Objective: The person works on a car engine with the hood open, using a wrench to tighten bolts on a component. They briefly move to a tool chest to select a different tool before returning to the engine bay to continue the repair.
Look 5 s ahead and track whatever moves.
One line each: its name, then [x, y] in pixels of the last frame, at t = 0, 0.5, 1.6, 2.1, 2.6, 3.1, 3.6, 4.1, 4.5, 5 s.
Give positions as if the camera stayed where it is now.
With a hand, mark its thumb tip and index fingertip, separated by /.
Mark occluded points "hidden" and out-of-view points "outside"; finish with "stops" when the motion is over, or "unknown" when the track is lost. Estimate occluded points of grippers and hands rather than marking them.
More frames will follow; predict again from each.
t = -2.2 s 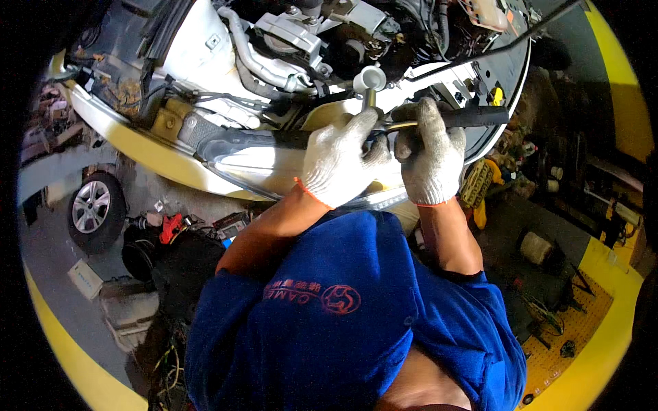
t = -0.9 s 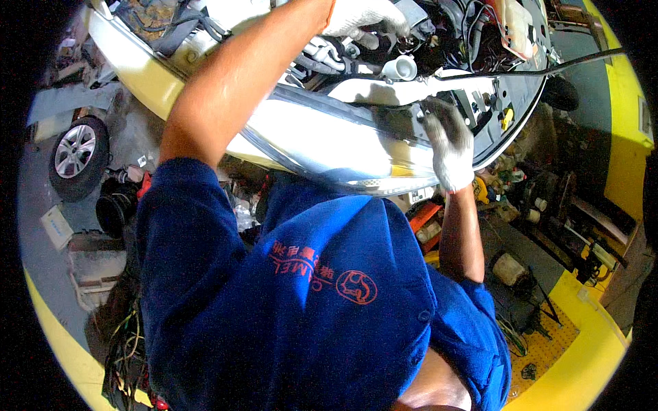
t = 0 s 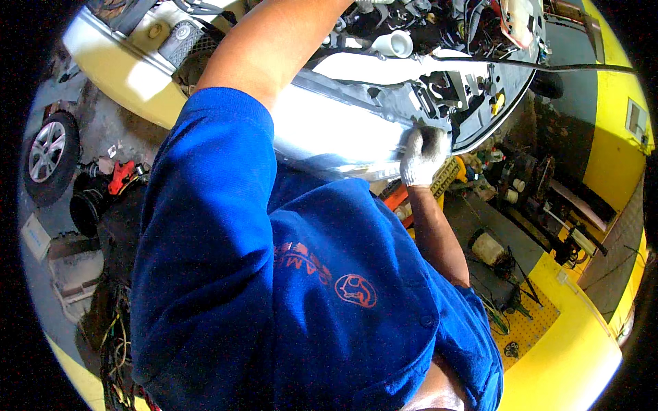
left hand: outside outside/[362, 2] outside [389, 5]/[378, 4] [392, 20]/[383, 21] outside outside [188, 69]/[178, 54] [191, 69]/[184, 58] [189, 71]/[183, 58]
right hand: [416, 131]/[418, 129] [414, 132]/[418, 129] [414, 133]/[416, 130] [409, 133]/[415, 127] [412, 131]/[418, 127] [380, 9]/outside outside [402, 13]/[402, 15] [394, 14]/[392, 7] [387, 17]/[397, 13]

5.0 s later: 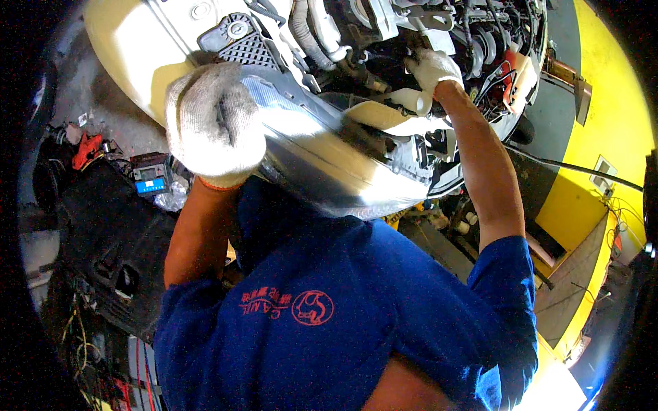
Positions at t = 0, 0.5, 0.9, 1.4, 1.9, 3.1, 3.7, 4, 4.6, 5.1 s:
ratchet wrench with black handle: [395, 64] [393, 59] [391, 56] [390, 58] [390, 58] [385, 50] [384, 46] [387, 57] [382, 47] [388, 61]
left hand: [234, 84]/[233, 67] [233, 87]/[231, 68] [230, 88]/[230, 69] [228, 87]/[229, 68] [224, 87]/[227, 68] [228, 90]/[229, 71] [230, 92]/[227, 72] [228, 90]/[228, 68] [220, 90]/[223, 74] [222, 81]/[220, 69]
right hand: [408, 63]/[416, 59] [419, 89]/[418, 86] [401, 73]/[411, 71] [408, 77]/[409, 68] [398, 74]/[409, 71] [392, 50]/[402, 42] [401, 34]/[408, 24] [402, 62]/[414, 51] [390, 38]/[396, 25] [403, 67]/[403, 63]

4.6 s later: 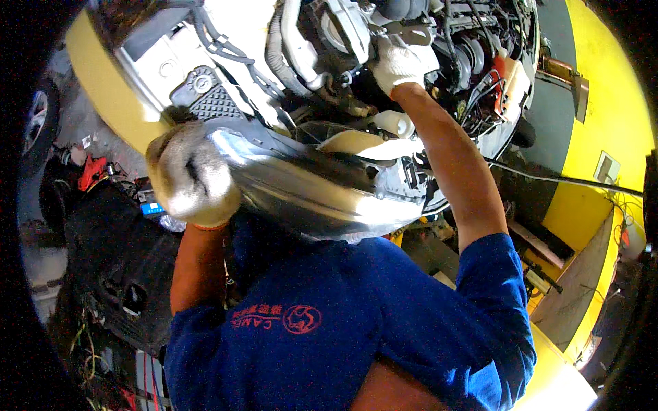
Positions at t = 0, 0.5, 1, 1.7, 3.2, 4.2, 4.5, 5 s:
ratchet wrench with black handle: [366, 67] [373, 81] [362, 75] hidden hidden hidden hidden hidden
left hand: [197, 139]/[197, 125] [197, 131]/[194, 120] [220, 123]/[215, 110] [368, 58]/[364, 51] [338, 4]/outside [356, 61]/[354, 51] [349, 61]/[351, 55] [353, 85]/[351, 78]
right hand: [373, 57]/[379, 43] [388, 86]/[389, 81] [374, 66]/[378, 60] [387, 46]/[372, 49] [445, 116]/[435, 111] [453, 117]/[449, 123] [452, 114]/[447, 119] [454, 115]/[445, 119]

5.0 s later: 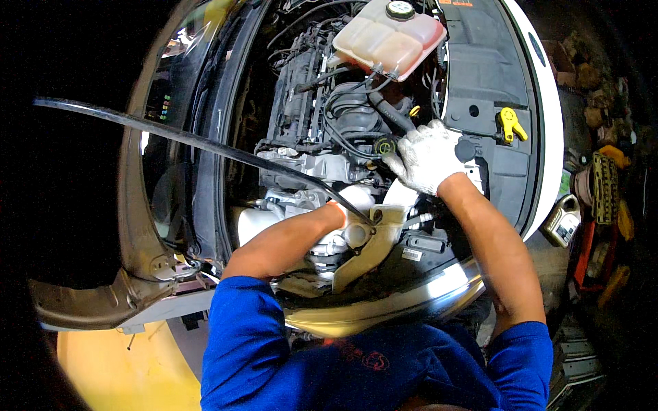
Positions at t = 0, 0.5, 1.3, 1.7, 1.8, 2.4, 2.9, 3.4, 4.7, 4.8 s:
left hand: [369, 212]/[367, 208] [353, 211]/[351, 206] [354, 208]/[355, 203] [353, 196]/[346, 200] [348, 195]/[335, 199] [340, 198]/[329, 201] [337, 197]/[327, 201] [324, 195]/[314, 193] [337, 206]/[325, 196] [335, 206]/[324, 197]
right hand: [390, 158]/[411, 155] [388, 157]/[410, 154] [390, 156]/[410, 151] [386, 158]/[405, 153] [383, 165]/[400, 158] [381, 163]/[395, 164] [384, 168]/[387, 169] [386, 172]/[390, 169] [389, 163]/[407, 156] [390, 162]/[406, 155]

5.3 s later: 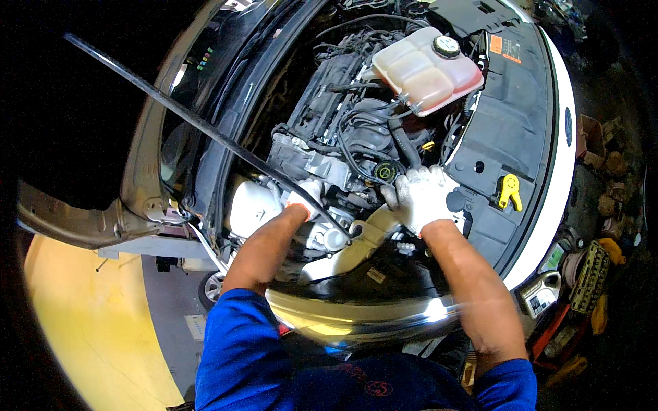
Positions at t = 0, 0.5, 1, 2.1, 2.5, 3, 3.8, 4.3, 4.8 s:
left hand: [324, 201]/[318, 193] [323, 202]/[318, 193] [338, 206]/[333, 196] [348, 210]/[341, 201] [342, 212]/[310, 187] [342, 210]/[316, 200] [328, 193]/[314, 187] [331, 191]/[319, 183] [296, 207]/[293, 190]
right hand: [388, 190]/[404, 189] [388, 187]/[405, 185] [395, 185]/[418, 185] [395, 186]/[415, 185] [390, 188]/[410, 185] [394, 189]/[415, 186] [376, 227]/[377, 218] [330, 199]/[355, 196] [339, 185]/[356, 185]

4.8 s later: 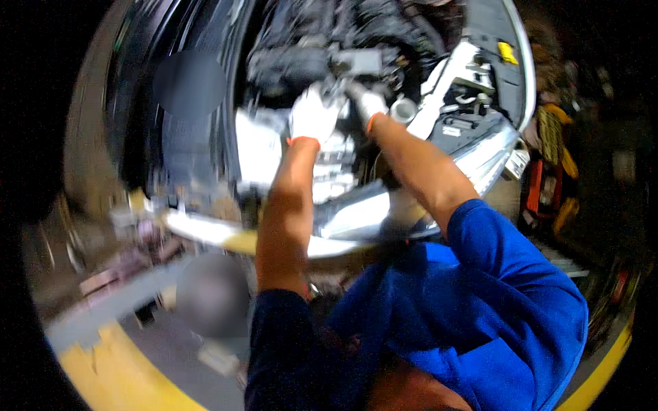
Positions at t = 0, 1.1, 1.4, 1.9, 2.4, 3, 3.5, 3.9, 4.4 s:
left hand: [337, 100]/[316, 90] [219, 251]/[216, 243] [216, 202]/[209, 199] [213, 202]/[210, 198] [214, 200]/[209, 196] [214, 203]/[214, 201] [218, 196]/[216, 193] [215, 201]/[212, 198] [215, 202]/[212, 199]
right hand: [347, 85]/[355, 87] [386, 73]/[387, 81] [381, 75]/[380, 86] [344, 81]/[363, 92] [387, 104]/[396, 98] [346, 81]/[363, 94] [414, 78]/[409, 88] [352, 81]/[363, 95] [403, 78]/[401, 86]

